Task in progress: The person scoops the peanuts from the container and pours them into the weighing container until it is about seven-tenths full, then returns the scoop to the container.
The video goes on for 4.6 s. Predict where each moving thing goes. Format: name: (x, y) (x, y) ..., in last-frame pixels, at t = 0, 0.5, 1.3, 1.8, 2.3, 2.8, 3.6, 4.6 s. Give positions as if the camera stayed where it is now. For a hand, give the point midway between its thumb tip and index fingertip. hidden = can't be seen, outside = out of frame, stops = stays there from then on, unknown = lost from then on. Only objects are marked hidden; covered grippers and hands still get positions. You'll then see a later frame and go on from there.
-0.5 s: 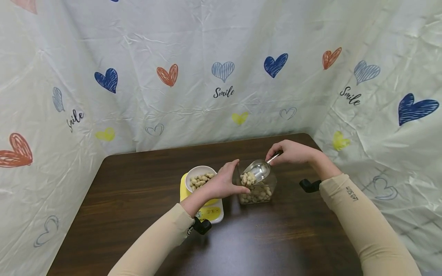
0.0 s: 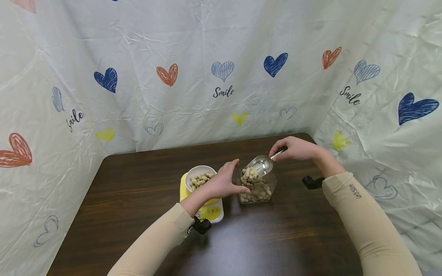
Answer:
metal scoop: (262, 166) (264, 163) (259, 159) (247, 159) (232, 161) (223, 163) (221, 161) (237, 152)
scoopful of peanuts: (251, 174) (252, 171) (246, 165) (234, 165) (219, 167) (212, 172) (205, 179) hidden
left hand: (250, 174) (250, 174) (230, 165) (201, 172) (202, 180) stops
right hand: (277, 158) (280, 156) (277, 154) (264, 154) (249, 156) (240, 157) (238, 154) (258, 146)

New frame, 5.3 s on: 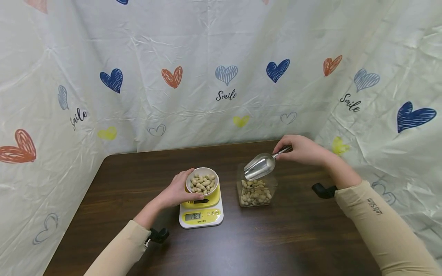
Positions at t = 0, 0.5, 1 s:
metal scoop: (262, 166) (255, 177) (255, 179)
right hand: (281, 156) (270, 169) (269, 171)

